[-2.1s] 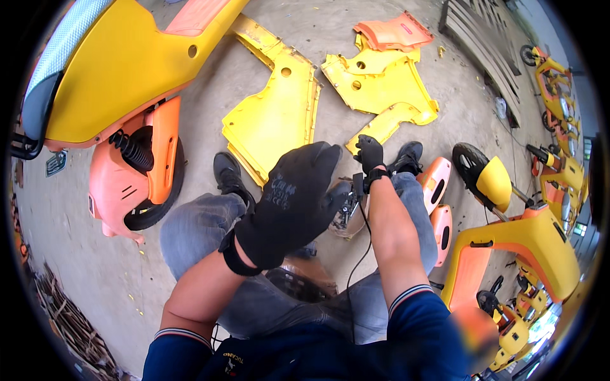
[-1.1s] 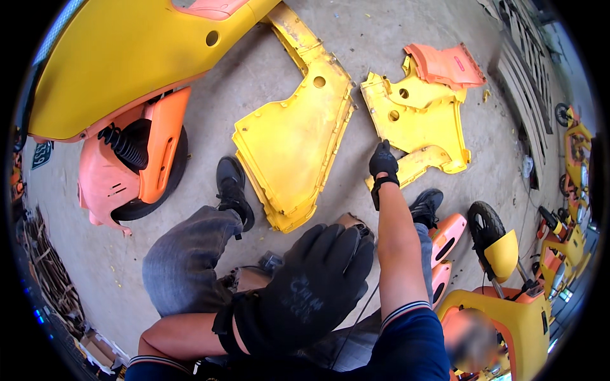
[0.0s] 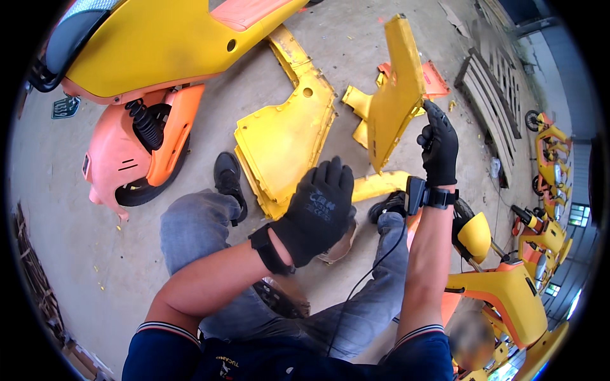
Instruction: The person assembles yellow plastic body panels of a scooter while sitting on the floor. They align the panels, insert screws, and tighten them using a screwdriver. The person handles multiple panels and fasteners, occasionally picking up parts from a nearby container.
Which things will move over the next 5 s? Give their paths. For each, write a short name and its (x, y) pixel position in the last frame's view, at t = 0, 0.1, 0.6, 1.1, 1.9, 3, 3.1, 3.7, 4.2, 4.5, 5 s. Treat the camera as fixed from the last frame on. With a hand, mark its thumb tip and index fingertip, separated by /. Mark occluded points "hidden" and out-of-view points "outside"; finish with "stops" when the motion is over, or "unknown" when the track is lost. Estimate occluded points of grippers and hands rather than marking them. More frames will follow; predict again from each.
wide yellow panel with round hole: (395, 100) (392, 97) (320, 84) (327, 95) (357, 126) (373, 120) (378, 122) (363, 151) (384, 217) (379, 224) (374, 237)
long narrow yellow panel: (383, 183) (383, 183) (383, 183) (383, 183) (383, 183) (409, 157) (414, 158) (484, 191) (497, 276) (508, 268) (519, 194)
left hand: (350, 210)/(346, 171) (351, 205)/(345, 160) (360, 168)/(319, 105) (337, 129)/(331, 101) (303, 136)/(305, 101) (300, 147)/(309, 124) (298, 147)/(308, 125) (266, 133)/(283, 108) (322, 163)/(339, 147) (321, 165)/(341, 149) (315, 174)/(336, 153)
right hand: (433, 111)/(425, 104) (442, 115)/(432, 104) (412, 142)/(387, 119) (331, 184)/(330, 156) (354, 215)/(357, 205) (346, 196)/(347, 196) (349, 194)/(348, 196) (414, 189)/(415, 186) (428, 221)/(427, 220) (442, 232)/(437, 233) (451, 191)/(440, 195)

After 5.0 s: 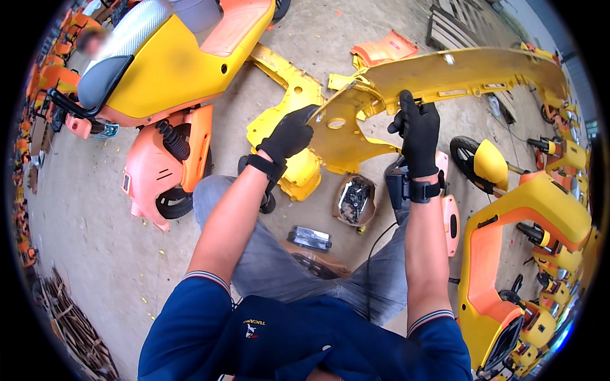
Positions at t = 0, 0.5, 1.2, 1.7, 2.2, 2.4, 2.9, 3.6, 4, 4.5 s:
wide yellow panel with round hole: (343, 129) (338, 136) (341, 143) (345, 146) (340, 148) stops
long narrow yellow panel: (467, 73) (449, 76) (459, 64) (443, 55) (437, 61) (438, 62) (436, 59) (432, 59) (433, 61) (434, 66)
left hand: (309, 130)/(320, 112) (317, 135)/(327, 107) (340, 105)/(338, 91) (344, 108)/(334, 78) (343, 106)/(341, 85) (344, 105)/(342, 87) (343, 106)/(341, 90) stops
right hand: (405, 94)/(401, 103) (390, 97)/(387, 105) (404, 91)/(401, 97) (389, 90)/(387, 97) (386, 94)/(383, 101) (387, 95)/(384, 102) (385, 98)/(382, 105) (378, 101)/(378, 104) (364, 111)/(368, 108) (362, 113)/(365, 109)

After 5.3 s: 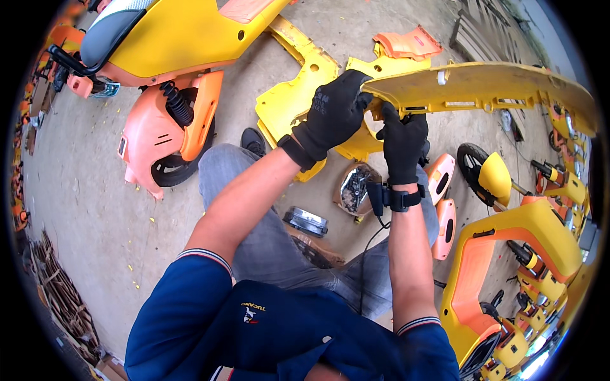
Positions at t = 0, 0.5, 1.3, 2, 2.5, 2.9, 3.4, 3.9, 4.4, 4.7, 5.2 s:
wide yellow panel with round hole: (360, 140) (360, 139) (360, 139) (359, 141) (356, 142) (357, 144) (356, 146) (355, 146) (367, 147) stops
long narrow yellow panel: (474, 87) (470, 73) (473, 74) (479, 87) (478, 92) (479, 92) (479, 95) (478, 96) (482, 102) (488, 104) (485, 111)
left hand: (368, 96)/(367, 84) (368, 95)/(366, 83) (368, 97)/(368, 83) (371, 102)/(374, 86) (372, 97)/(376, 73) (368, 107)/(377, 88) (370, 107)/(376, 87) (371, 105)/(368, 75) (384, 105)/(368, 66) (383, 115)/(375, 100) (380, 116)/(374, 108)
right hand: (387, 104)/(392, 101) (386, 110)/(391, 107) (395, 105)/(396, 106) (417, 96)/(415, 102) (410, 103)/(412, 105) (409, 108)/(411, 111) (409, 111)/(409, 115) (408, 109)/(407, 114) (417, 112)/(416, 114) (424, 114)/(423, 114) (423, 122)/(419, 118)

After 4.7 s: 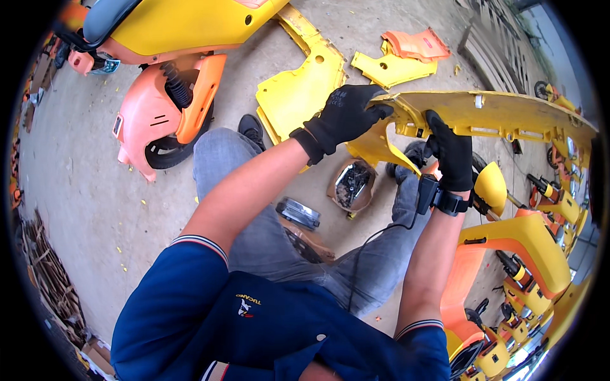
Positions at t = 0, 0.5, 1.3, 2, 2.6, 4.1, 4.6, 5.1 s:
wide yellow panel with round hole: (374, 143) (371, 146) (372, 147) (371, 146) (376, 142) (369, 136) (369, 135) (361, 135)
long narrow yellow panel: (496, 114) (493, 121) (494, 135) (489, 123) (484, 113) (460, 86) (460, 85) (425, 89)
left hand: (388, 112)/(382, 96) (385, 113)/(379, 105) (387, 118)/(382, 107) (382, 116)/(394, 100) (378, 113)/(392, 102) (386, 108)/(383, 96) (383, 104)/(384, 90) (381, 99)/(378, 87)
right hand: (431, 116)/(430, 116) (429, 124)/(425, 120) (427, 132)/(423, 127) (421, 123)/(421, 123) (401, 133)/(407, 128) (395, 128)/(403, 113) (395, 124)/(401, 107) (425, 155)/(420, 148)

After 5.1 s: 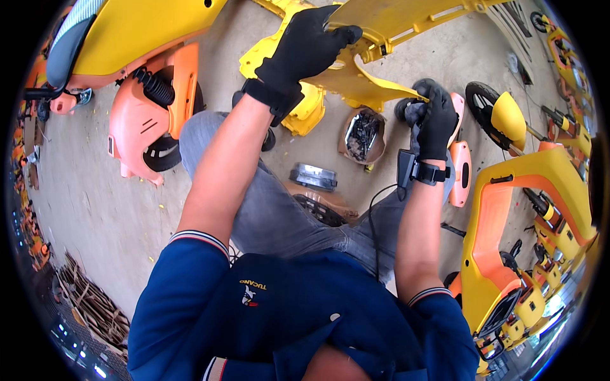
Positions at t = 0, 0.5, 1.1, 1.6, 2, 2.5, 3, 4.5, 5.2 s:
wide yellow panel with round hole: (348, 79) (348, 64) (342, 49) (341, 45) (332, 45) (342, 44) (348, 52) (351, 67) (352, 73)
long narrow yellow panel: (405, 13) (381, 29) (341, 6) outside outside outside outside outside (443, 3)
left hand: (358, 35)/(353, 24) (350, 25)/(348, 14) (324, 19)/(318, 9) (317, 16)/(310, 4) (301, 18)/(294, 3) (322, 19)/(317, 9) (346, 23)/(343, 18) (360, 31)/(357, 23) (360, 37)/(360, 22)
right hand: (428, 89)/(421, 83) (366, 153)/(365, 147) (356, 155)/(355, 148) (349, 145)/(348, 143) (351, 141)/(350, 141) (350, 133)/(352, 128) (363, 121)/(361, 119) (396, 56)/(388, 52) (399, 59)/(394, 63)

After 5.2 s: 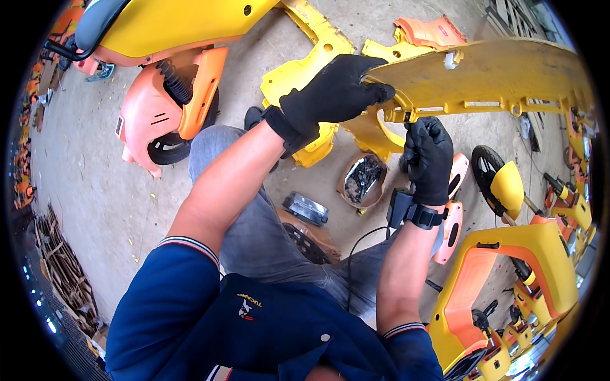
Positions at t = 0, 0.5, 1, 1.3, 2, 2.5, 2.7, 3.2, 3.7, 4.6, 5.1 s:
wide yellow panel with round hole: (370, 129) (370, 130) (369, 130) (370, 128) (370, 128) (371, 129) (371, 128) (371, 128) (372, 123) (375, 117) (374, 117)
long narrow yellow panel: (477, 78) (480, 83) (480, 84) (477, 79) (478, 79) (479, 84) (478, 79) (478, 85) (475, 71) (438, 65) (438, 64)
right hand: (418, 123)/(412, 125) (419, 123)/(411, 129) (420, 122)/(409, 130) (418, 121)/(407, 127) (418, 127)/(412, 129) (417, 125)/(407, 132) (418, 125)/(408, 131) (416, 127)/(411, 131) (419, 138)/(415, 128) (407, 163)/(407, 149) (431, 142)/(432, 132)

